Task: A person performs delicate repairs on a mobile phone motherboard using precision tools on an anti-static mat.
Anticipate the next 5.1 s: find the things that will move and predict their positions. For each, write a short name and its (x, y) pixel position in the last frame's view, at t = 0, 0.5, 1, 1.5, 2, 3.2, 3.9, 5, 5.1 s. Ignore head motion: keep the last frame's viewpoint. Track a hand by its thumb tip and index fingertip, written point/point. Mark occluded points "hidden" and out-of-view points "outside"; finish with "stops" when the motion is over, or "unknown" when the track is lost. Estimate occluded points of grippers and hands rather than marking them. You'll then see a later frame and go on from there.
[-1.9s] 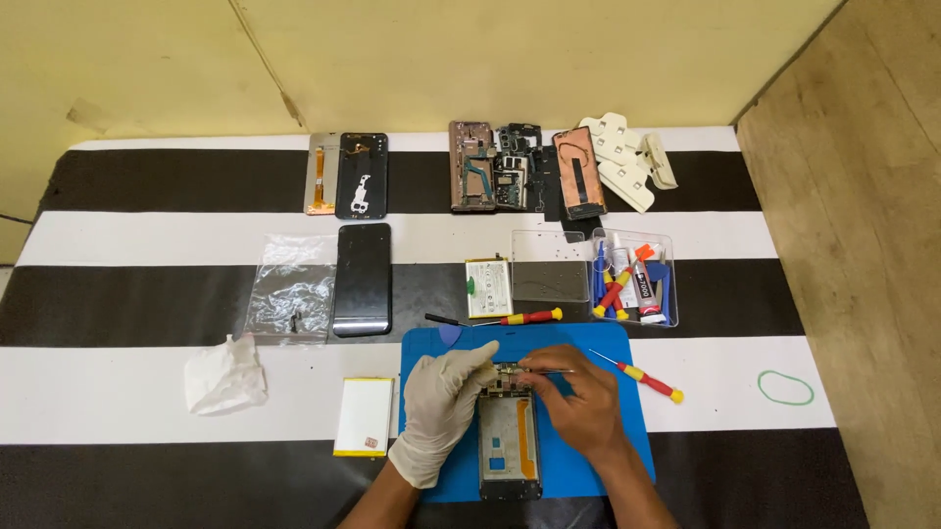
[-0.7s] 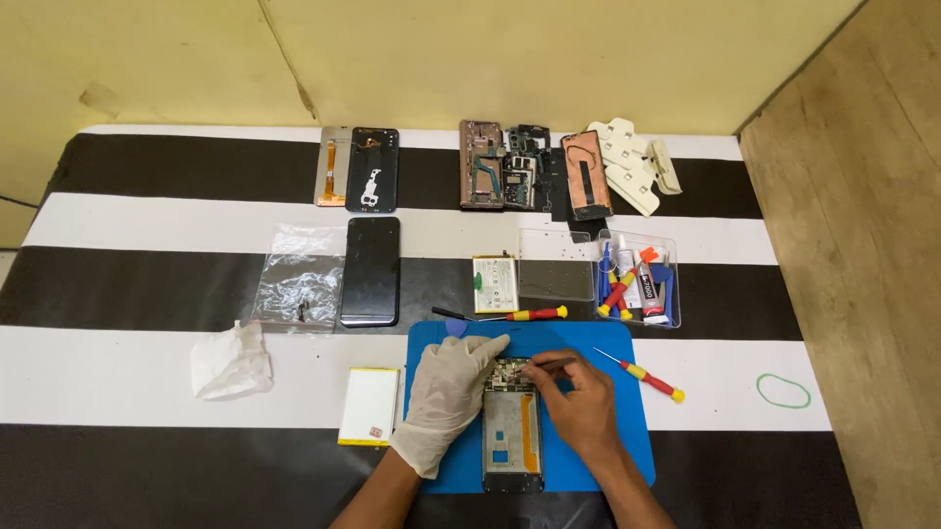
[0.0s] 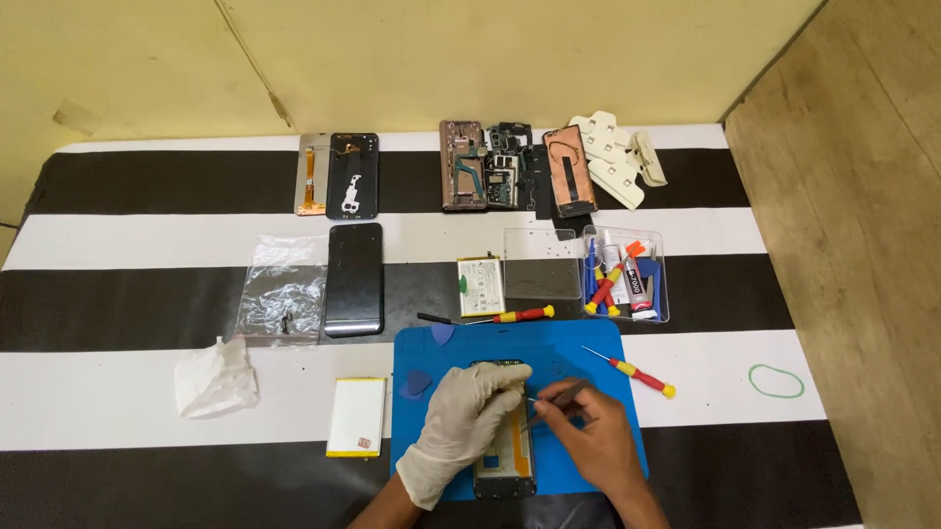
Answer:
metal tweezers: (554, 401) (577, 384) (619, 368) (596, 388) (566, 360) (646, 355) (600, 364) (625, 364) (612, 365)
left hand: (519, 390)/(526, 368) (468, 361)/(477, 335) (473, 364)/(483, 338) (475, 362)/(483, 337) (502, 378)/(496, 342) (512, 380)/(499, 350) (509, 380)/(498, 351) (493, 369)/(496, 349) (494, 368)/(497, 349)
right hand: (540, 405)/(539, 398) (564, 398)/(565, 403) (589, 377)/(593, 368) (577, 404)/(576, 382) (537, 379)/(535, 371) (608, 355)/(615, 346) (563, 370)/(565, 360) (589, 368)/(591, 358) (581, 369)/(583, 362)

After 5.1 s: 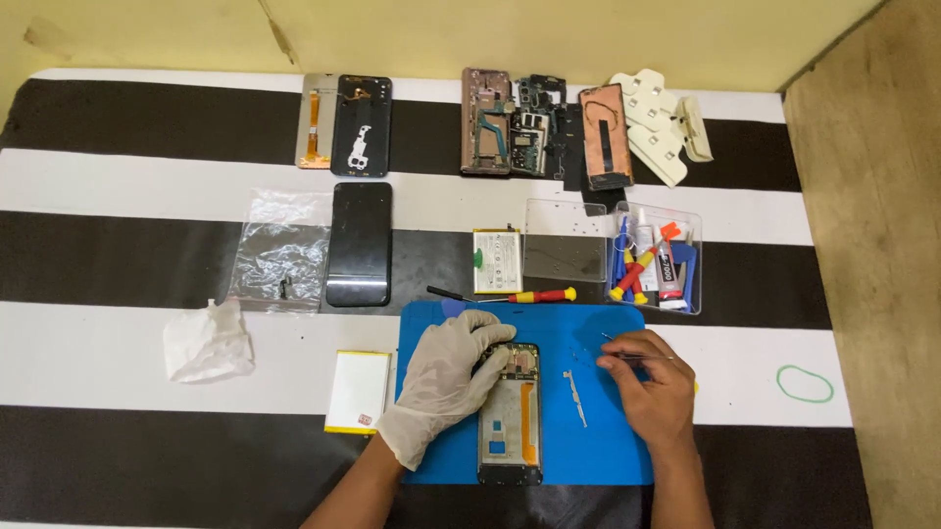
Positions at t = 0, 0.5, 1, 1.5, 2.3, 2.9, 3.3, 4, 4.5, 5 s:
metal tweezers: (635, 356) (647, 354) (648, 347) (662, 346) (667, 346) (669, 348) (668, 346) (652, 348) (645, 355) (597, 376)
silver motherboard cover plate: (359, 147) (359, 147) (359, 147) (359, 147) (359, 147) (359, 147) (359, 147) (358, 136) (426, 228) (518, 353)
left hand: (508, 351)/(512, 329) (507, 353)/(510, 330) (463, 323)/(477, 312) (465, 324)/(480, 312) (467, 326)/(481, 314) (434, 315)/(437, 286) (339, 184)/(345, 168) (364, 149)/(335, 149) (487, 292)/(492, 291) (504, 347)/(511, 344)
right hand: (601, 357)/(603, 350) (620, 360)/(614, 347) (614, 345)/(617, 339) (633, 339)/(637, 335) (639, 335)/(643, 334) (642, 338)/(645, 336) (640, 339)/(645, 335) (621, 341)/(624, 338) (611, 348)/(608, 345) (560, 368)/(563, 354)

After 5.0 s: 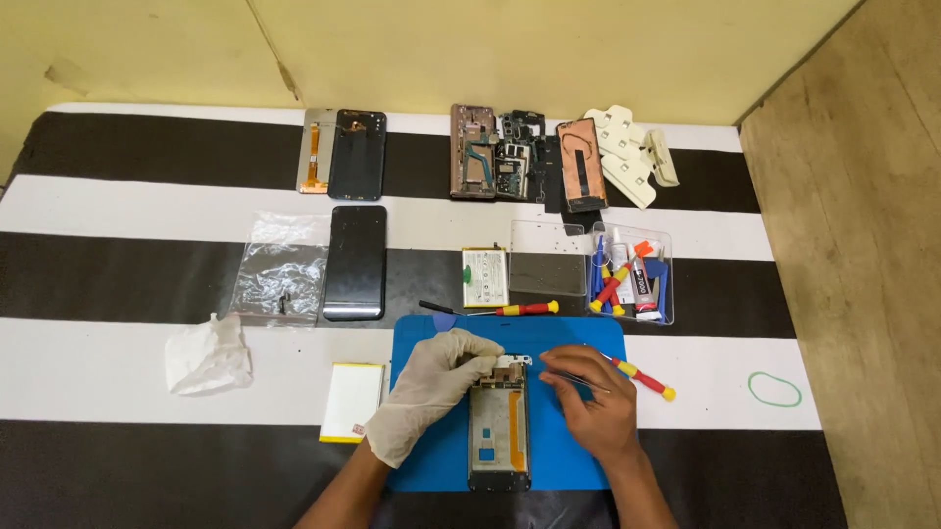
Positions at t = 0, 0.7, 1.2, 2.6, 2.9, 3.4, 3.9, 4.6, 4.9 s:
metal tweezers: (578, 381) (576, 373) (575, 365) (557, 354) stops
left hand: (492, 357)/(498, 355) (497, 362)/(501, 365) (467, 337)/(476, 316) (450, 324)/(461, 308) stops
right hand: (544, 374)/(546, 360) (545, 372)/(547, 363) (546, 366)/(547, 357) (533, 358)/(536, 353) stops

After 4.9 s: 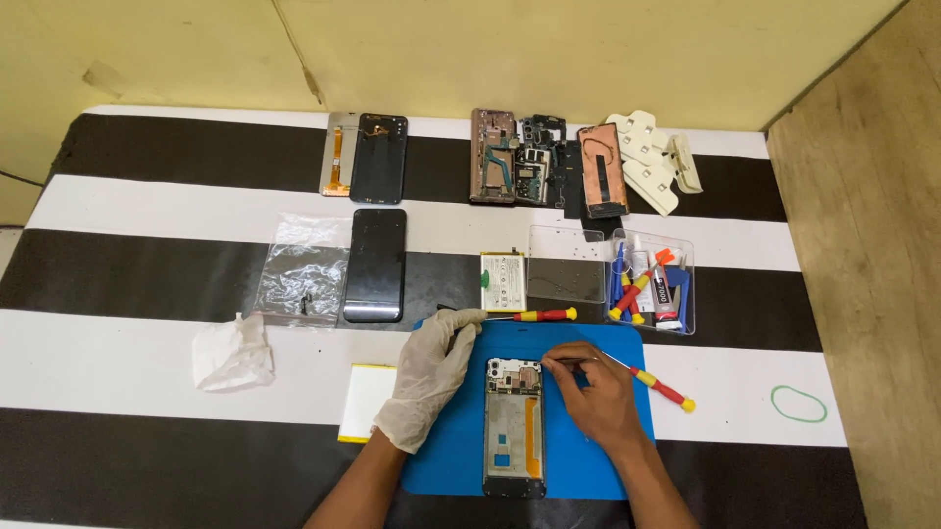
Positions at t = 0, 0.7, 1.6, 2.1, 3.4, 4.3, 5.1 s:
metal tweezers: (572, 361) (570, 362) (562, 364) (555, 368) (577, 362) (582, 356) (720, 341)
left hand: (469, 330)/(480, 316) (484, 348)/(508, 337) (512, 368)/(508, 361) (506, 372)/(512, 360) (514, 375)/(504, 373) (523, 376)/(508, 360) (458, 325)/(451, 356)
right hand: (547, 365)/(548, 360) (546, 365)/(547, 359) (539, 368)/(543, 358) (530, 371)/(529, 364) (551, 366)/(553, 364) (560, 362)/(561, 356) (693, 324)/(702, 324)

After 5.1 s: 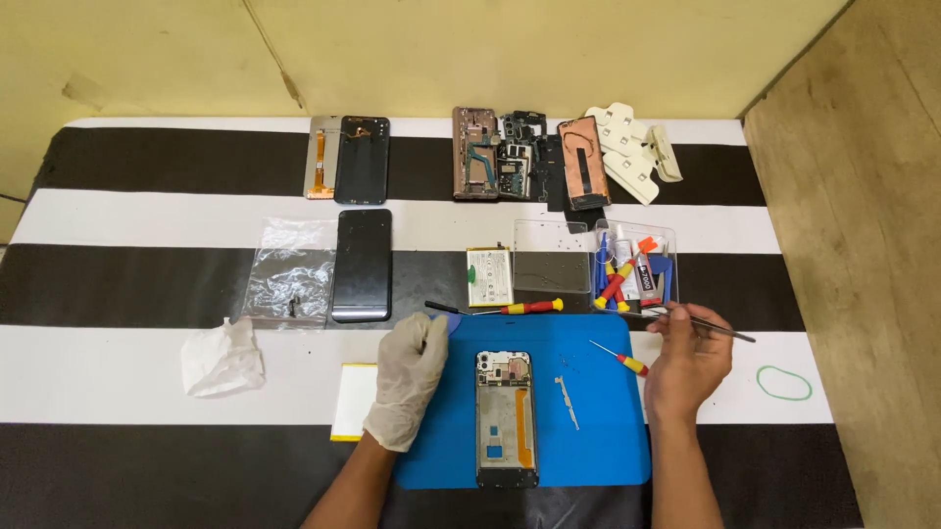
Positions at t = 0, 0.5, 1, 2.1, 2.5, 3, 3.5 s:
metal tweezers: (701, 322) (693, 321) (686, 311) (557, 341) (544, 348) (538, 353) (598, 322)
silver motherboard cover plate: (501, 359) (501, 359) (501, 359) (501, 359) (501, 355) (499, 355) (537, 324)
left hand: (445, 320)/(440, 350) (498, 369)/(524, 347) unknown
right hand: (675, 307)/(684, 307) (676, 302)/(685, 304) (665, 294)/(670, 298) (533, 348)/(529, 342) (523, 355)/(518, 349) (521, 359)/(514, 354) (571, 328)/(573, 321)

